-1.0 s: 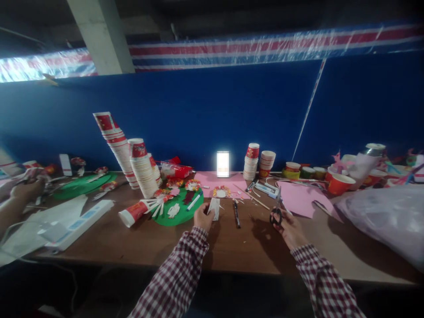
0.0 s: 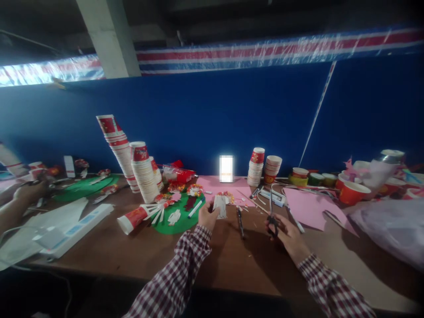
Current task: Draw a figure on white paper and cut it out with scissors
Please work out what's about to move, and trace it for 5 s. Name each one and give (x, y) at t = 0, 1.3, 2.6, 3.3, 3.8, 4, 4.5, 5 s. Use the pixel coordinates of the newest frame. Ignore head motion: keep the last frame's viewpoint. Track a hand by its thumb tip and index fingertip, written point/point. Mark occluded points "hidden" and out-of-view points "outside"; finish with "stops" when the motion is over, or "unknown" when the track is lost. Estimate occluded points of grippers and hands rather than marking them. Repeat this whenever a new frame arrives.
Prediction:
white paper with a drawn figure: (220, 207) (231, 201) stops
black-handled scissors: (272, 219) (244, 209) (244, 214) stops
left hand: (221, 207)/(219, 202) (233, 199)/(231, 198) stops
right hand: (269, 225)/(269, 214) (244, 216)/(240, 206) (242, 218)/(240, 211) stops

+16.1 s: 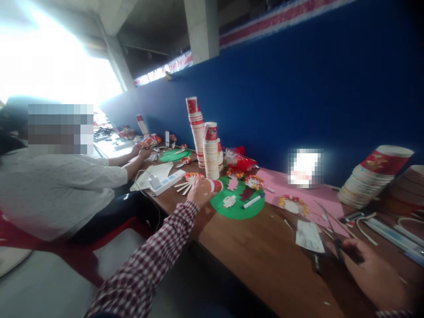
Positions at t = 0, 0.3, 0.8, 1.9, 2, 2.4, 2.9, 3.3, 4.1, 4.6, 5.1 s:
black-handled scissors: (335, 238) (333, 239) (334, 237) (335, 238) (334, 238) (336, 239) (335, 238) (334, 238) (340, 243) (338, 235) (355, 240)
single red and white paper cup: (212, 186) (223, 177) (233, 182) (218, 180) stops
left hand: (215, 193)/(205, 177) (222, 186)/(206, 172) (224, 197)/(214, 182) (220, 186)/(213, 175) (224, 186)/(213, 176) (222, 188)/(212, 176) (296, 222)/(293, 222) (313, 231)/(308, 221) (306, 226)/(307, 221) (302, 225)/(307, 222) (302, 221)/(307, 219)
right hand: (334, 248)/(341, 248) (334, 247)/(342, 250) (334, 247)/(341, 250) (333, 248)/(341, 251) (333, 248)/(341, 251) (334, 247)/(342, 250) (336, 245)/(340, 249) (335, 245)/(336, 236) (334, 245)/(334, 235) (335, 241)/(332, 231) (339, 235)/(337, 226)

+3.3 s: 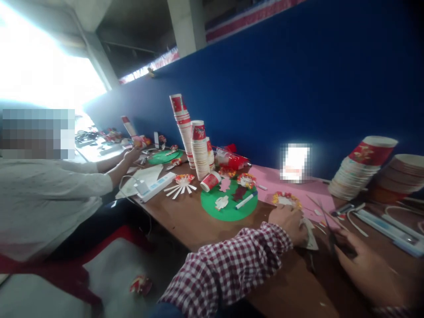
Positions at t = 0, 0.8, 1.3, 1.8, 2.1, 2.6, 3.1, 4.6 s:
white paper with a drawn figure: (309, 235) (308, 230) (305, 230) (306, 231) (304, 230) (306, 231) (320, 223) (303, 215)
black-handled scissors: (329, 232) (335, 237) (332, 229) (350, 234) (341, 227) (327, 228) (345, 233) (323, 237)
left hand: (308, 227)/(302, 217) (301, 222)/(302, 216) (296, 222)/(302, 218) (297, 218)/(301, 215) (294, 211)/(300, 209) (300, 215)/(306, 213) (320, 222)/(315, 215) (311, 215)/(308, 213)
right hand: (331, 240)/(331, 230) (330, 240)/(329, 229) (330, 236)/(327, 225) (334, 230)/(332, 220) (327, 237)/(331, 223) (322, 241)/(321, 221) (334, 236)/(339, 218) (322, 243)/(311, 229)

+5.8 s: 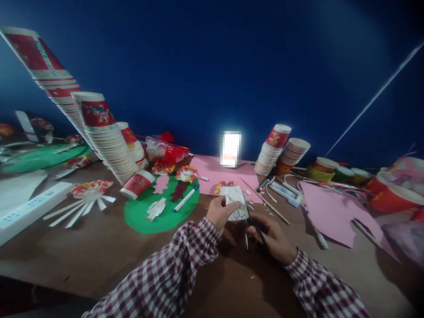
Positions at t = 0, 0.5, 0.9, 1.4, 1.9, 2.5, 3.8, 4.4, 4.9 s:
right hand: (249, 229)/(240, 215) (249, 230)/(240, 217) (248, 229)/(241, 221) stops

